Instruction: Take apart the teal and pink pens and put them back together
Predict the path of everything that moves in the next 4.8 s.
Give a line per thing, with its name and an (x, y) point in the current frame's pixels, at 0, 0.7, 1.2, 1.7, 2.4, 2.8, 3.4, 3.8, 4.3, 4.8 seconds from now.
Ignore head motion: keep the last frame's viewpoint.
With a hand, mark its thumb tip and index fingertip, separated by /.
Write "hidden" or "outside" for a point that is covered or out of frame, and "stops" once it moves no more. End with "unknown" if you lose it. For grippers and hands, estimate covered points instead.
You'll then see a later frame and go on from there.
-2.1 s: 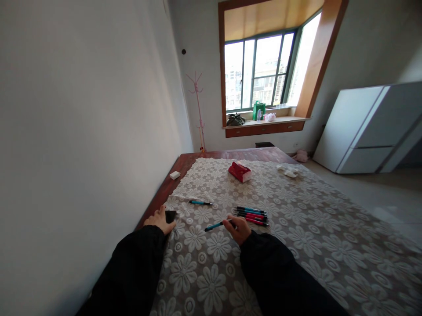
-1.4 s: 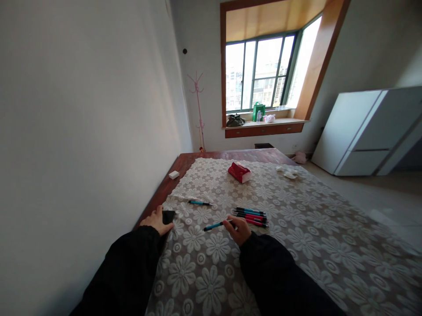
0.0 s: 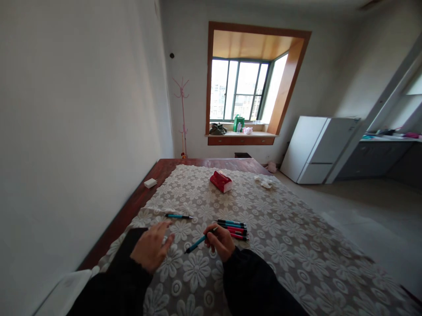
teal pen with black grip: (200, 241) (204, 239) (203, 241) (209, 237) (227, 232) (227, 235) stops
left hand: (170, 234)/(173, 224) (201, 244)/(202, 257) (200, 246)/(199, 262) (201, 252)/(205, 243) (203, 255)/(205, 252) (202, 256)/(206, 256) stops
right hand: (208, 233)/(205, 233) (211, 228)/(205, 229) (212, 228)/(207, 236) (224, 217)/(219, 223) (228, 237)/(228, 233) (229, 238)/(228, 236) (228, 237)/(228, 222) (239, 243)/(249, 217) (239, 245)/(244, 222) (245, 234)/(242, 228)

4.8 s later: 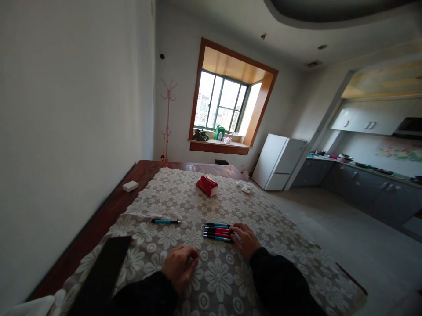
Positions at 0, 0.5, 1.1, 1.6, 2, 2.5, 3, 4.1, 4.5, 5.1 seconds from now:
right hand: (233, 234)/(229, 229) (231, 236)/(227, 230) (229, 241)/(224, 231) (227, 245)/(222, 232) (225, 244)/(220, 233) (226, 247)/(221, 237) (227, 244)/(219, 233) (238, 229)/(231, 229) stops

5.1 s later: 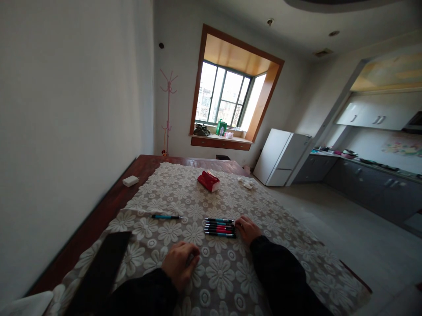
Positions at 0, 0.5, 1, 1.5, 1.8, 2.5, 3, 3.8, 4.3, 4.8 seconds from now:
teal pen (barrel): (166, 217) (166, 217) (166, 217) (166, 217) (166, 217) (197, 219) (213, 240) (211, 243) (211, 241) (208, 237)
left hand: (196, 258)/(198, 258) (196, 257)/(198, 257) (197, 258)/(199, 258) (197, 258)/(199, 257) (196, 257)/(199, 256) (190, 237)/(185, 232) (192, 247)/(193, 245) (192, 246)/(188, 263) (192, 245)/(192, 255) (191, 241)/(189, 265)
right hand: (237, 224)/(235, 226) (238, 221)/(234, 220) (236, 220)/(233, 222) (238, 218)/(235, 219) (194, 217)/(191, 216) (193, 231)/(192, 229) (207, 234)/(211, 253) (206, 236)/(214, 255) (205, 236)/(213, 255) (203, 239)/(206, 251)

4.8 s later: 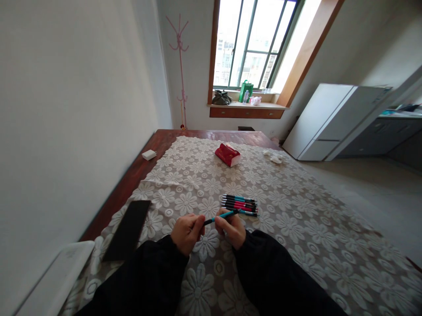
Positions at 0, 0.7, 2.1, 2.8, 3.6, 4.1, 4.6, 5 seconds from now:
teal pen (barrel): (222, 216) (220, 213) (235, 203) (233, 205) (228, 206) (237, 203) (226, 208) (214, 226)
black pen grip section: hidden hidden (196, 211) (202, 218) stops
thin white pen refill: hidden hidden hidden (221, 216) (215, 220) (217, 222) (214, 223) (209, 222)
left hand: (203, 216)/(202, 238) (202, 214)/(200, 238) (195, 215)/(195, 210) (198, 227)/(202, 220) (205, 227)/(205, 222) (200, 226)/(202, 224) (199, 223)/(202, 222) (197, 224)/(202, 215)
right hand: (216, 217)/(220, 227) (217, 217)/(215, 215) (228, 206)/(229, 205) (224, 210)/(225, 209) (219, 212)/(221, 211) (230, 205)/(230, 205) (218, 213)/(221, 210) (213, 228)/(205, 227)

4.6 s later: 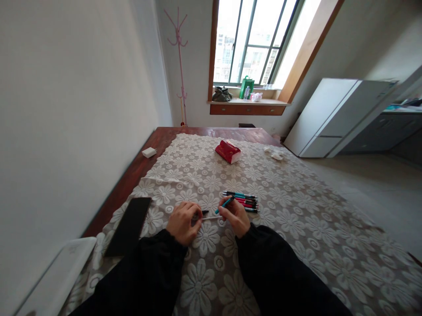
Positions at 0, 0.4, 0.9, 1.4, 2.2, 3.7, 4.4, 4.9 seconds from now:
teal pen (barrel): (226, 205) (214, 222) (215, 222) (215, 222) (213, 223) (224, 206) (220, 211) (218, 213)
thin white pen refill: (212, 219) (208, 217) (208, 217) (208, 217) (205, 219) (212, 218) (191, 207) (192, 202)
left hand: (199, 219)/(202, 218) (197, 220)/(202, 211) (200, 219)/(204, 210) (201, 220)/(209, 213) (198, 225)/(206, 211) (202, 221)/(207, 220) (196, 207)/(200, 201) (195, 204)/(193, 203)
right hand: (217, 209)/(221, 206) (213, 224)/(205, 223) (224, 210)/(220, 212) (226, 207)/(225, 209) (218, 214)/(218, 217) (227, 209)/(223, 210) (223, 212)/(217, 212) (221, 212)/(215, 213)

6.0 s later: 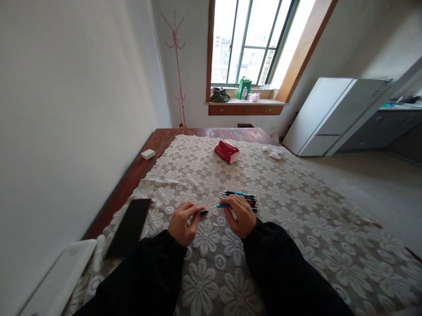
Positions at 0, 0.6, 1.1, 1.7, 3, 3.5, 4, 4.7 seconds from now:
teal pen (barrel): (224, 206) (224, 214) (226, 215) (226, 215) (221, 226) (220, 226) (221, 211) (214, 216)
thin white pen refill: (208, 208) (208, 210) (209, 212) (211, 213) (211, 215) (211, 216) (211, 214) (208, 216)
left hand: (200, 212)/(207, 210) (197, 212)/(203, 210) (198, 215)/(204, 213) (204, 216)/(208, 215) (205, 221)/(212, 221) (208, 222)/(211, 224) (205, 217)/(207, 217) (203, 219)/(211, 214)
right hand: (225, 208)/(221, 207) (219, 217)/(220, 214) (220, 212)/(218, 211) (218, 213)/(217, 214) (212, 222)/(210, 213) (212, 223)/(209, 214) (219, 216)/(217, 213) (215, 217)/(211, 217)

